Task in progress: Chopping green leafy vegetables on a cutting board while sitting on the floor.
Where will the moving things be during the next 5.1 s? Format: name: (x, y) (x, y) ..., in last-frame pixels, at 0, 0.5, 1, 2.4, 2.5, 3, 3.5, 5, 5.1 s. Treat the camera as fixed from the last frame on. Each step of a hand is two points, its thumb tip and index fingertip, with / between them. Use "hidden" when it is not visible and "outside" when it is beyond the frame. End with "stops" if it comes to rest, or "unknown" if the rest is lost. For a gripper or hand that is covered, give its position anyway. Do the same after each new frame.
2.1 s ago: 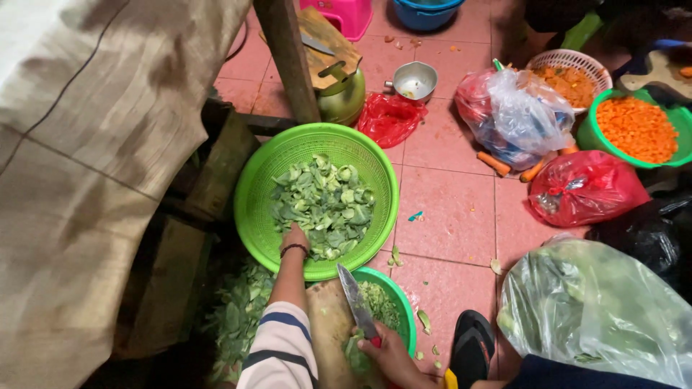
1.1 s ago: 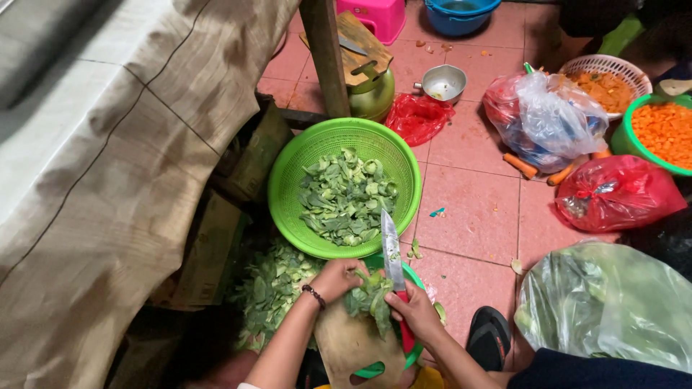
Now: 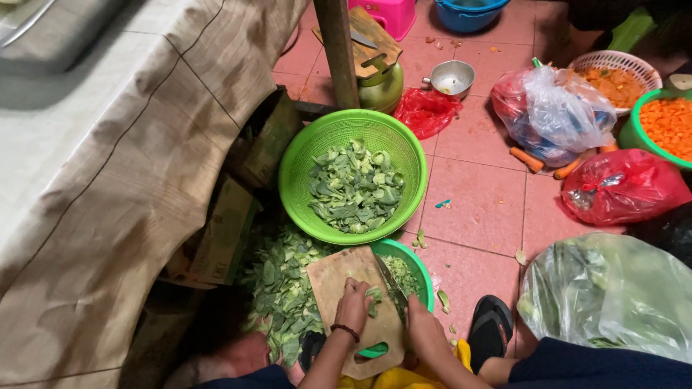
red-handled kitchen knife: (399, 298) (392, 310) (386, 313) (380, 310) (374, 304) (373, 306) (385, 311) (377, 309) (375, 308)
bunch of green leaves: (372, 299) (369, 302) (368, 308) (359, 297) stops
left hand: (370, 298)/(366, 291) (367, 301)/(364, 288) (369, 305)/(365, 294) (360, 301)/(356, 296) (361, 303)/(358, 299) (361, 303)/(356, 298) (362, 304)/(358, 295) (359, 305)/(356, 300) (363, 310)/(356, 301)
right hand: (409, 310)/(410, 302) (407, 334)/(407, 325) (404, 338)/(402, 330) (395, 336)/(394, 320) (393, 329)/(390, 318) (392, 329)/(390, 316) (409, 335)/(404, 320) (396, 334)/(393, 323) (394, 330)/(393, 317)

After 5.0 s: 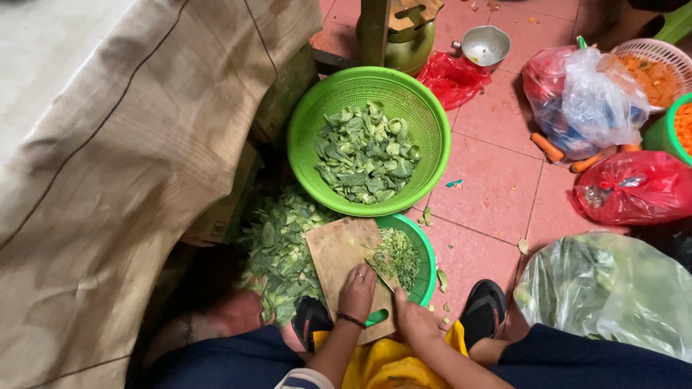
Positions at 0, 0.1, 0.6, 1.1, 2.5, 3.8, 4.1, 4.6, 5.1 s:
right hand: (406, 311)/(403, 300) (404, 307)/(404, 294) (416, 317)/(413, 304) (411, 306)/(410, 297) (413, 310)/(412, 297) (416, 309)/(413, 299) (414, 298)/(411, 290) (412, 302)/(410, 291) (409, 304)/(406, 296)

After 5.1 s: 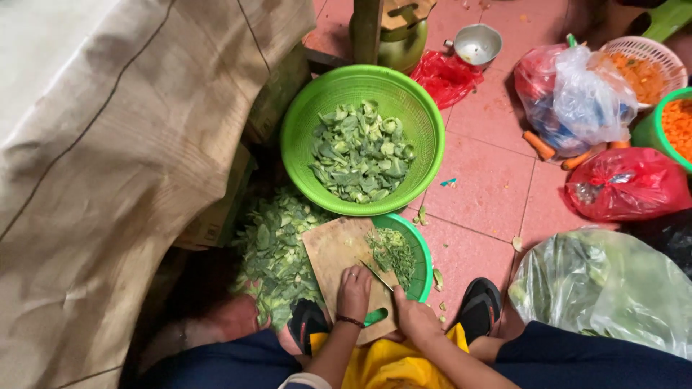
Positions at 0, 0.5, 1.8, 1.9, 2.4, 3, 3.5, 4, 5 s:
right hand: (405, 303)/(402, 295) (401, 313)/(405, 298) (400, 315)/(404, 300) (406, 307)/(404, 296) (404, 304)/(401, 296) (408, 306)/(405, 291) (406, 308)/(403, 295) (408, 322)/(409, 308) (398, 321)/(401, 304)

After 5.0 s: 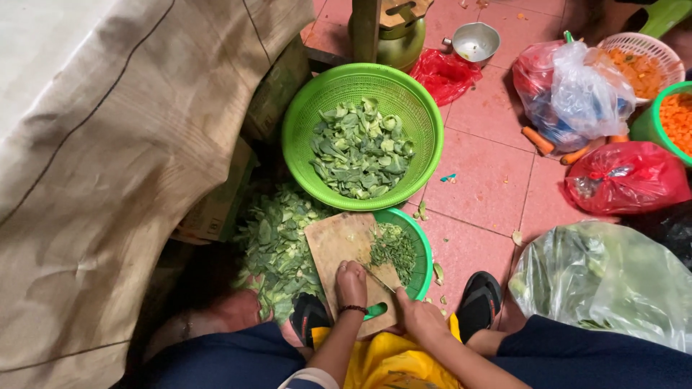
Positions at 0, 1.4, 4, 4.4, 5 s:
red-handled kitchen knife: (387, 287) (407, 271) (393, 291) (402, 271) (417, 268)
small pale green cabbage head: hidden hidden (357, 136) (355, 168) (372, 241)
loose outer cabbage leaves: hidden hidden (352, 136) (347, 168) (362, 236)
left hand: (362, 271)/(360, 272) (324, 273)/(304, 261) (363, 141)/(351, 129) (359, 172)/(351, 159) (380, 256)/(348, 219)
right hand: (401, 314)/(403, 297) (413, 285)/(413, 281) (414, 306)/(405, 293) (425, 312)/(417, 274) (429, 286)/(427, 283)

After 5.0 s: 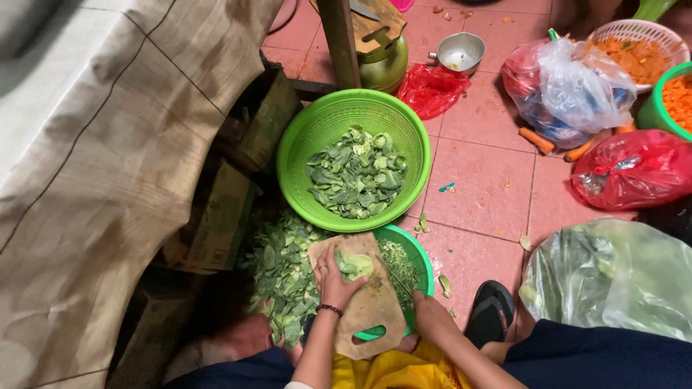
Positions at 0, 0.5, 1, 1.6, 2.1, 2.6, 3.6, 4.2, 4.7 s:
red-handled kitchen knife: (405, 289) (410, 291) (382, 323) (375, 282) (368, 279) (402, 300) (394, 301) (389, 302) (397, 307)
small pale green cabbage head: (356, 265) (358, 265) (322, 246) (318, 261) (316, 263) (363, 296) (372, 292) (371, 290) (373, 286)
left hand: (365, 280)/(331, 246) (371, 279)/(362, 254) (322, 253)/(316, 235) (325, 261)/(317, 250) (320, 261)/(314, 252) (367, 303)/(361, 285) (373, 301)/(370, 287) stops
right hand: (418, 307)/(417, 303) (420, 307)/(419, 301) (395, 342)/(393, 319) (393, 284)/(383, 277) (385, 287)/(375, 278) (424, 327)/(425, 317) (408, 330)/(411, 317) (411, 325)/(407, 312) (418, 331)/(413, 322)

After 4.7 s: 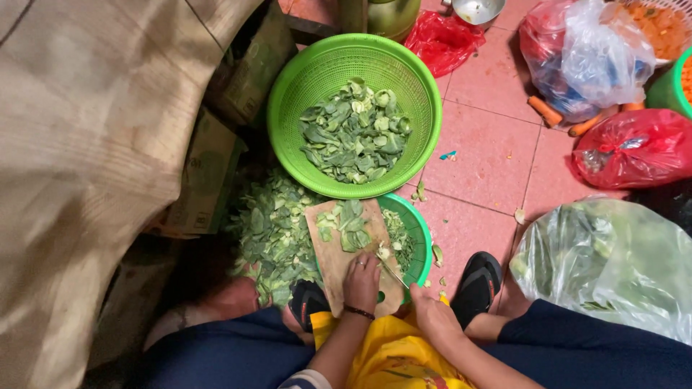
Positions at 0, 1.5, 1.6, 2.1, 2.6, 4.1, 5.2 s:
small pale green cabbage head: (377, 258) (371, 258) (369, 255) (370, 256) (369, 261) stops
right hand: (421, 305)/(416, 296) (416, 303)/(409, 288) (410, 293)/(405, 281) (423, 302)/(418, 293) (394, 310)/(403, 276) (399, 303)/(406, 283) (413, 306)/(407, 296)

